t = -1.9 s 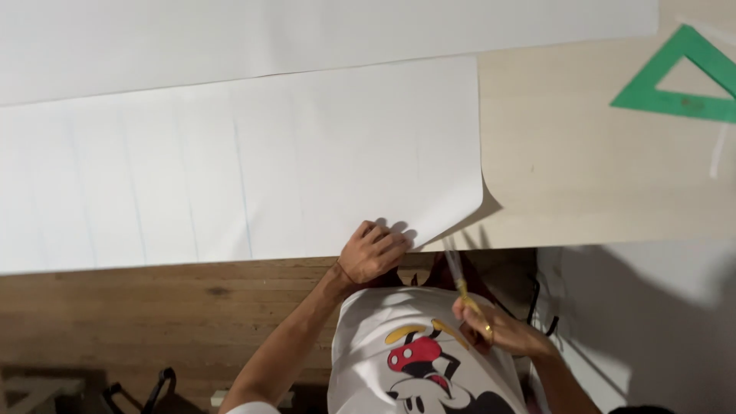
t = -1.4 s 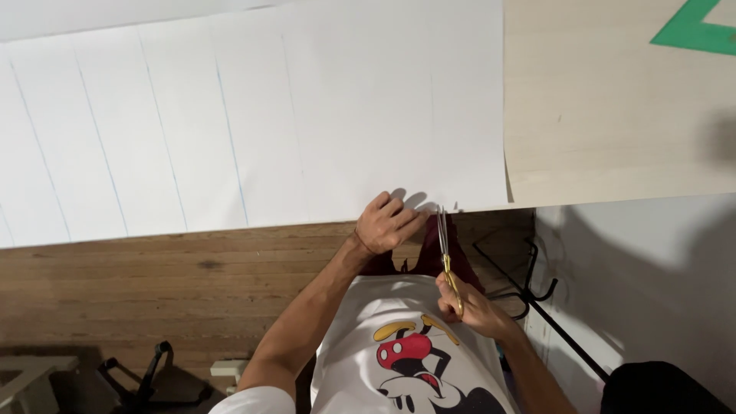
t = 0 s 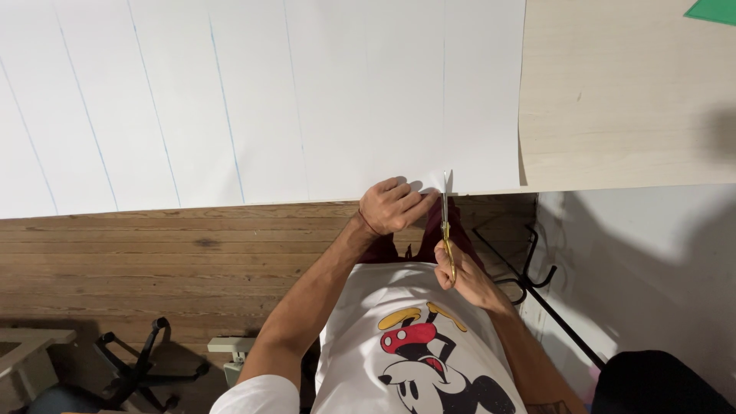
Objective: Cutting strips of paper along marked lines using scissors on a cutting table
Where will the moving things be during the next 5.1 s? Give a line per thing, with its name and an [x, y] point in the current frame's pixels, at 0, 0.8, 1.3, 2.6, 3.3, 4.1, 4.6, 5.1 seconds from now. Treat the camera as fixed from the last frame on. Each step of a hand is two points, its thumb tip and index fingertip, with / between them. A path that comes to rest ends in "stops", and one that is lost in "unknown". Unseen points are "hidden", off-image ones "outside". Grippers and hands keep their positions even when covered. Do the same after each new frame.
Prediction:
gold-handled scissors: [446, 230] [443, 231] [444, 226] [446, 202] [445, 188] [446, 173] [448, 156] [448, 140]
right hand: [437, 248]/[435, 267] [434, 251]/[431, 271] [433, 247]/[434, 266] [440, 223]/[430, 240] [437, 209]/[428, 226] [442, 193]/[435, 213] [442, 175]/[436, 198] [441, 158]/[438, 179]

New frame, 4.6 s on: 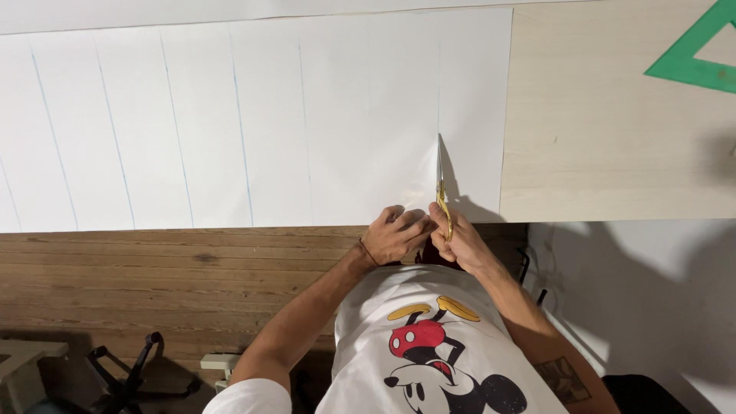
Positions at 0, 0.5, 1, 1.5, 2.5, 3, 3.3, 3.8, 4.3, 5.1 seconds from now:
gold-handled scissors: [442, 186] [441, 172] [441, 156] [441, 136] [442, 98] [443, 74] [443, 65] [449, 87] [567, 165] outside
white paper strip: hidden hidden hidden hidden hidden hidden [482, 80] [482, 80] [500, 115] outside
left hand: [426, 234]/[436, 225] [426, 231]/[431, 225] [425, 233]/[435, 224] [423, 232]/[439, 221] [426, 230]/[440, 221] [425, 231]/[439, 221] [425, 229]/[441, 220] [429, 227]/[442, 216] [489, 219]/[487, 216] outside
right hand: [436, 204]/[430, 224] [435, 188]/[432, 207] [434, 171]/[432, 191] [433, 153]/[434, 174] [434, 114]/[435, 138] [434, 86]/[437, 113] [433, 77]/[436, 104] [447, 98]/[445, 128] [533, 184]/[539, 192] [698, 189]/[700, 197]

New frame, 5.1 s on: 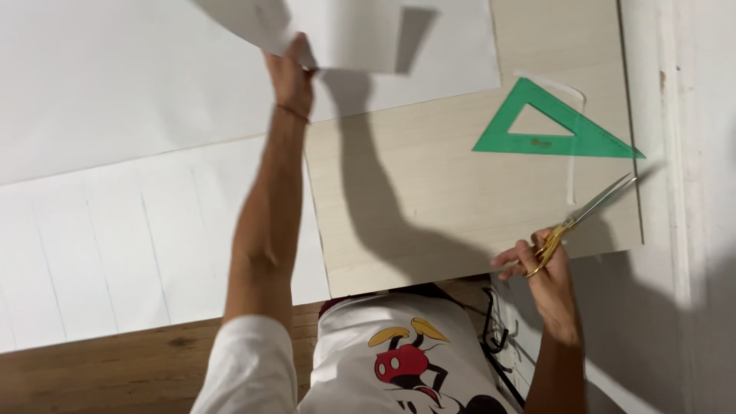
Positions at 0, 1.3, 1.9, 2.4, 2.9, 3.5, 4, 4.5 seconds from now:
gold-handled scissors: [566, 225] [335, 313] [324, 338] [305, 324] stops
long white paper sheet with blue lines: [159, 239] [125, 248] [62, 284] outside stops
left hand: [303, 37]/[286, 25] [268, 304]/[264, 291] [266, 309]/[266, 307] [262, 312]/[267, 308] stops
right hand: [519, 242]/[527, 247] [334, 341]/[345, 339] [315, 362]/[324, 353] [296, 343]/[300, 357] stops

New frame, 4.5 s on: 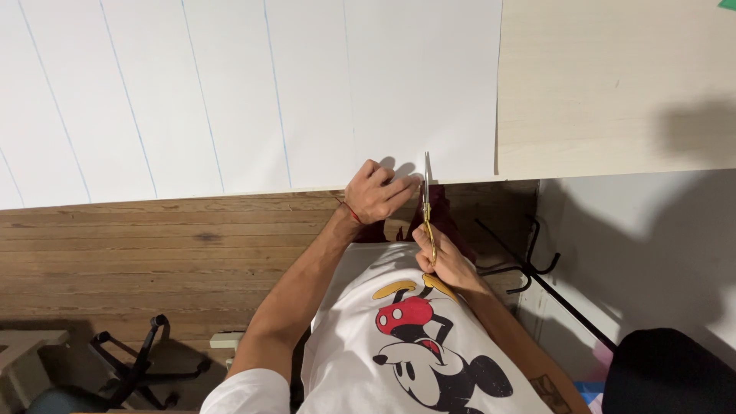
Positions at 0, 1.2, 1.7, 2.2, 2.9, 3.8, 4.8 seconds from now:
gold-handled scissors: [427, 209] [427, 193] [428, 186] [427, 179] [429, 175] [426, 163] [426, 131]
left hand: [415, 184]/[415, 182] [415, 188]/[412, 186] [412, 190]/[411, 187] [414, 188]/[410, 188] [415, 195]/[418, 188] stops
right hand: [418, 230]/[415, 248] [424, 210]/[408, 224] [423, 203]/[409, 217] [420, 191]/[406, 207] [425, 190]/[412, 207] [420, 176]/[404, 194] [420, 142]/[414, 167]

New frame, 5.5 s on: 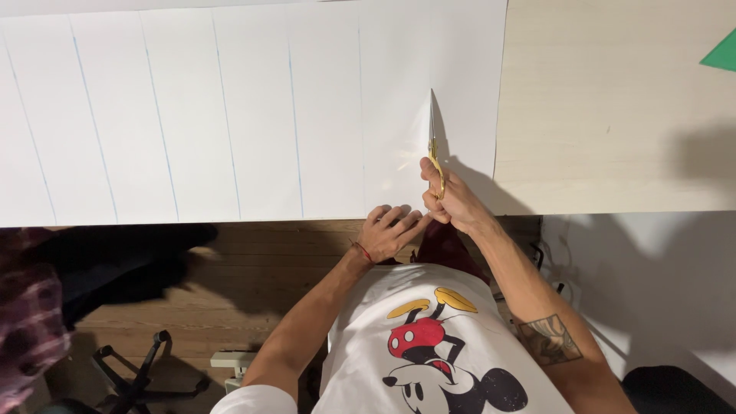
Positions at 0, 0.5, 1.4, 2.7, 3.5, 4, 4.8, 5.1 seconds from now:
gold-handled scissors: [432, 146] [434, 125] [435, 84] [460, 121] outside outside outside outside
white paper strip: hidden hidden hidden [470, 105] [557, 101] outside outside outside
left hand: [418, 228]/[431, 217] [419, 228]/[435, 215] [418, 227]/[435, 214] [426, 224]/[438, 210] [561, 155]/[561, 181] outside outside outside
right hand: [426, 156]/[422, 178] [426, 135]/[424, 158] [425, 92]/[428, 118] [468, 129]/[456, 154] [650, 113]/[682, 89] outside outside outside

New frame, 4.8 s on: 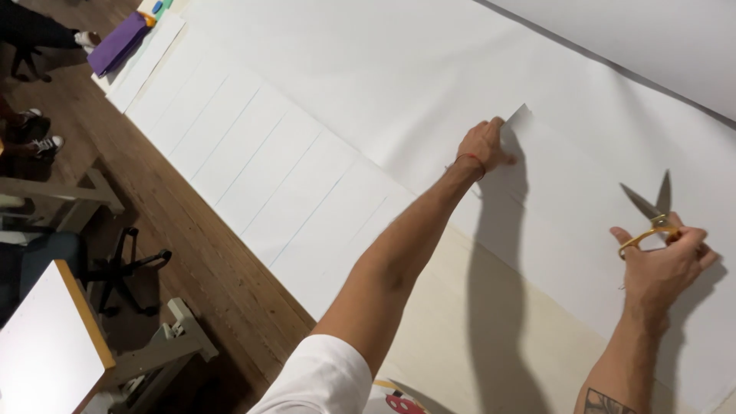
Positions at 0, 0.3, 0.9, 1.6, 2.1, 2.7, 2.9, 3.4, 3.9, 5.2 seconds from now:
gold-handled scissors: [659, 221] [610, 240] [469, 297] hidden hidden [312, 357] [290, 359] [309, 348] [318, 344] [320, 340]
long white paper sheet with blue lines: [265, 178] [265, 178] [265, 178] [287, 189] [311, 193] [267, 174] [269, 176] [265, 183] [275, 192] [285, 197]
white paper strip: [563, 173] [511, 203] [511, 203] [511, 203] [511, 203] [511, 203] hidden hidden hidden hidden
left hand: [514, 160]/[502, 133] [440, 194]/[424, 154] [298, 299]/[296, 282] [310, 294]/[320, 284] [319, 304]/[328, 298] [299, 294]/[302, 307] [297, 294]/[301, 311] [324, 309]/[307, 321] [323, 312]/[319, 319] [324, 317]/[320, 323]
right hand: [609, 233]/[673, 233] [570, 247]/[624, 251] [449, 303]/[445, 315] [395, 279]/[411, 298] [418, 303]/[421, 318] [284, 368]/[289, 374] [274, 375]/[270, 380] [294, 356]/[280, 369] [302, 349]/[294, 357] [300, 346]/[293, 356]

